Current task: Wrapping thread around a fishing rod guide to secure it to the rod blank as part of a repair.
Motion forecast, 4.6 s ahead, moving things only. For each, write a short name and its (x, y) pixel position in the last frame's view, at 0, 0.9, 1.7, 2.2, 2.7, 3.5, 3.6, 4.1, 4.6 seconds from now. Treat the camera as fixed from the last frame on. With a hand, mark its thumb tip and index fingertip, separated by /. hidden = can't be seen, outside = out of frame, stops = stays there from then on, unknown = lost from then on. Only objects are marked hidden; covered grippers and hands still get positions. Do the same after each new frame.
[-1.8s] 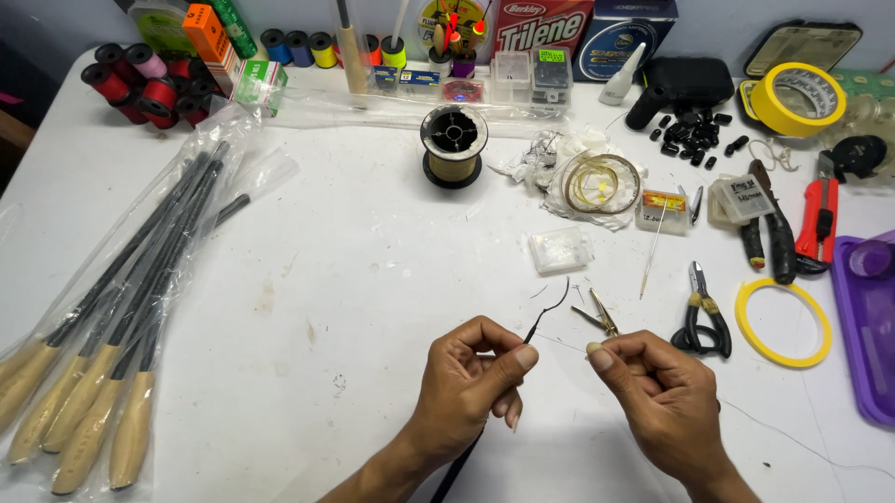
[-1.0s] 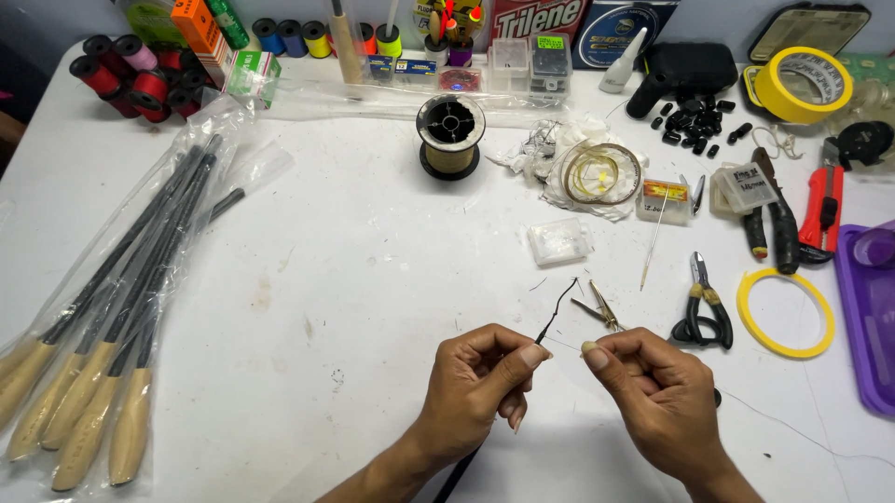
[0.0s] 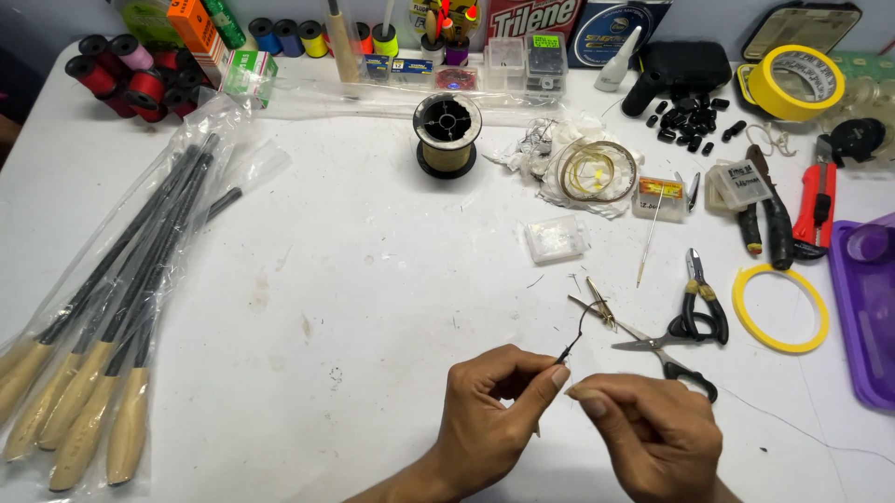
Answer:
black fishing rod with cord tip: (559, 359) (529, 342) (528, 345) (540, 351) (537, 360) stops
thin wrapping thread: (568, 387) (572, 350) (572, 347) (574, 353) (577, 357) (579, 361) (578, 361) (585, 357) (559, 374)
left hand: (563, 373)/(563, 384) (536, 360)/(516, 365) (533, 361)/(531, 329) (536, 370)/(540, 344) (542, 374)/(545, 358) (534, 377)/(547, 347) (534, 375)/(546, 345) (533, 378)/(548, 349) (538, 381)/(555, 350)
right hand: (589, 395)/(581, 394) (592, 360)/(595, 356) (594, 357)/(596, 353) (595, 363)/(595, 361) (594, 367)/(595, 365) (596, 371)/(599, 366) (597, 375)/(600, 370) (608, 366)/(609, 361) (567, 396)/(561, 393)

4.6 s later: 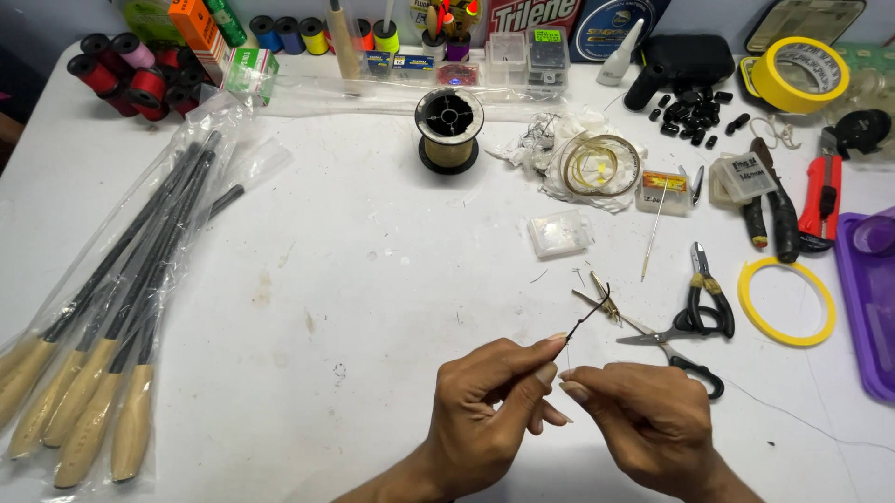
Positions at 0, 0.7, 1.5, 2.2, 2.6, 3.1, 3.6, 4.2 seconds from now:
black fishing rod with cord tip: (551, 355) (551, 345) stops
thin wrapping thread: (568, 366) (561, 362) (575, 350) (584, 346) stops
left hand: (546, 373)/(563, 342) (544, 361)/(554, 345) (545, 363)/(533, 360) (540, 358)/(534, 363) (532, 352)/(548, 362) (542, 360)/(534, 355) (533, 356)/(551, 356) (534, 353)/(557, 361)
right hand: (576, 389)/(570, 386) (571, 387)/(564, 379) (595, 372)/(596, 356) (604, 361)/(609, 351) (603, 362)/(608, 349) (607, 361)/(611, 350) (602, 360)/(606, 350) (601, 360)/(603, 349)

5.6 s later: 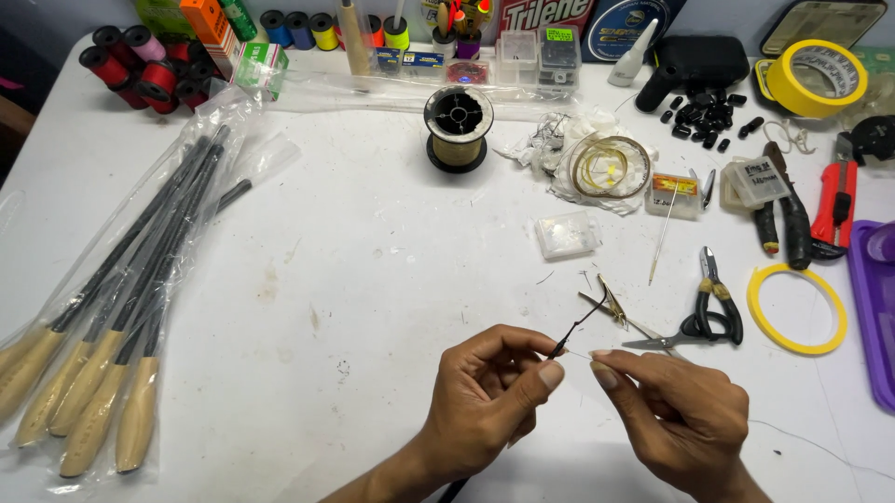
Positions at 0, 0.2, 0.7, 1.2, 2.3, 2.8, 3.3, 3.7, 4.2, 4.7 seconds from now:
black fishing rod with cord tip: (555, 351) (556, 351) (560, 353) (548, 361) (527, 341) stops
thin wrapping thread: (585, 355) (584, 355) (581, 360) (570, 364) (659, 392) (625, 428) (612, 443) (597, 438) (591, 431) (592, 430)
long metal needle: (663, 238) (663, 238) (663, 238) (663, 238) (663, 238) (663, 238) (663, 238) (666, 226) (624, 251) (617, 259)
left hand: (556, 370)/(555, 356) (558, 371)/(551, 363) (552, 364)/(570, 374) (565, 374)/(548, 377) (546, 352)/(541, 366) (550, 355)/(545, 369) stops
right hand: (600, 369)/(603, 358) (599, 369)/(602, 360) (594, 371)/(597, 360) (583, 378)/(586, 367) unknown

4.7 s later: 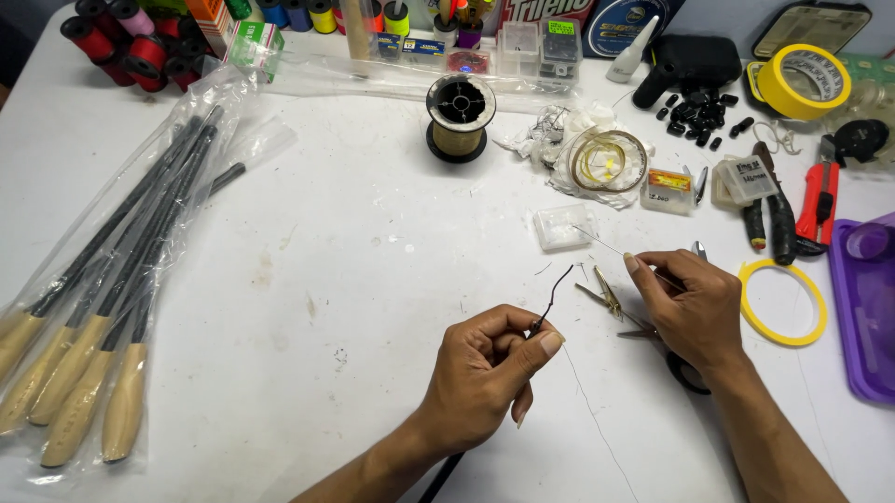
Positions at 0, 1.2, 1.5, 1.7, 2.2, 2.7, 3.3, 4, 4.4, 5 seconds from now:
long metal needle: (614, 249) (639, 336) (592, 368) (584, 368) (587, 367) (580, 368) (613, 249) (611, 247) (664, 341) (585, 365)
right hand: (635, 260)/(638, 266) (688, 364)/(693, 359) (646, 390)/(659, 389) (637, 390)/(650, 388) (639, 388)/(652, 387) (629, 385)/(641, 386) (638, 261)/(643, 268) (634, 256)/(638, 261) (710, 345)/(714, 352) (628, 385)/(644, 380)

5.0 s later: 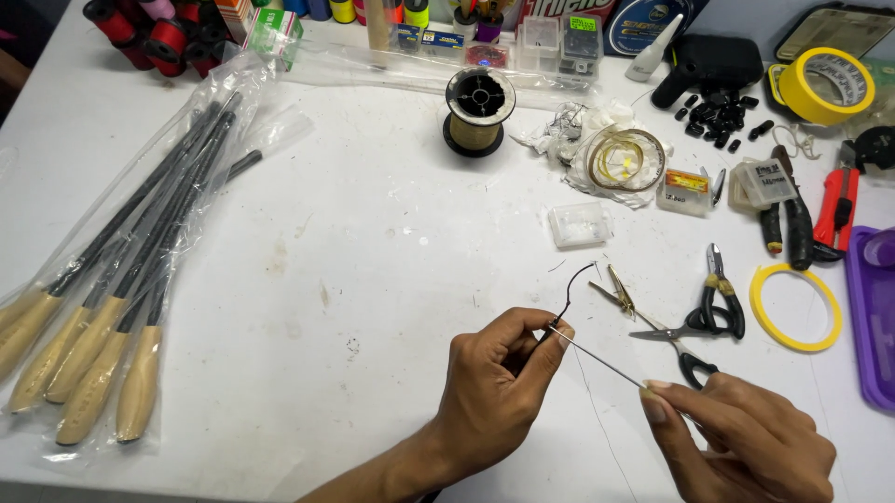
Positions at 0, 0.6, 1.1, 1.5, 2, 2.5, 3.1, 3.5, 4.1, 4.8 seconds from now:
thin wrapping thread: (597, 411) (597, 411) (598, 412) (598, 412) (596, 408) (598, 412) (604, 406) (600, 385) stops
long metal needle: (607, 363) (607, 364) (609, 365) (689, 310) (699, 209) (684, 224) (692, 222) stops
right hand: (647, 385)/(664, 381) (650, 385)/(671, 382) (652, 384)/(672, 380) (740, 339)/(754, 341) (695, 227)/(702, 241) (685, 222)/(701, 233) unknown

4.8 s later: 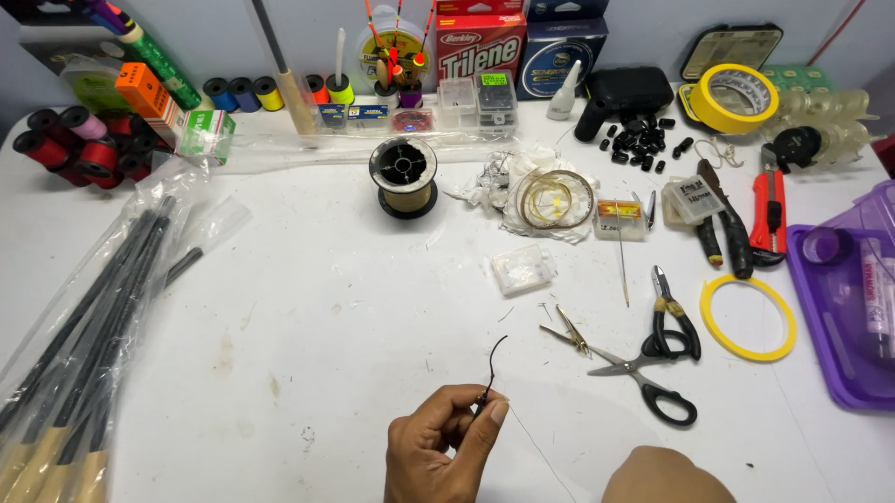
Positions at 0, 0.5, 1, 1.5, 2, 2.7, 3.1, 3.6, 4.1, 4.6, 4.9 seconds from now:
black fishing rod with cord tip: (480, 404) (480, 403) (476, 403) (481, 398) (484, 403) (487, 406) (488, 410) (491, 412) (495, 419) stops
thin wrapping thread: (538, 451) (539, 454) (529, 448) (544, 476) (535, 486) outside outside (544, 501) outside stops
metal nail clipper: (569, 333) (569, 333) (569, 333) (570, 326) (569, 318) (565, 362) (564, 363) (573, 398) (558, 411) (550, 420) (549, 421)
left hand: (500, 406)/(503, 410) (498, 406)/(501, 413) (496, 406)/(498, 407) (500, 400)/(502, 413) (488, 396)/(494, 390) (505, 411)/(497, 386) (512, 416)/(499, 389) (512, 417)/(503, 395) (522, 425)/(523, 424) stops

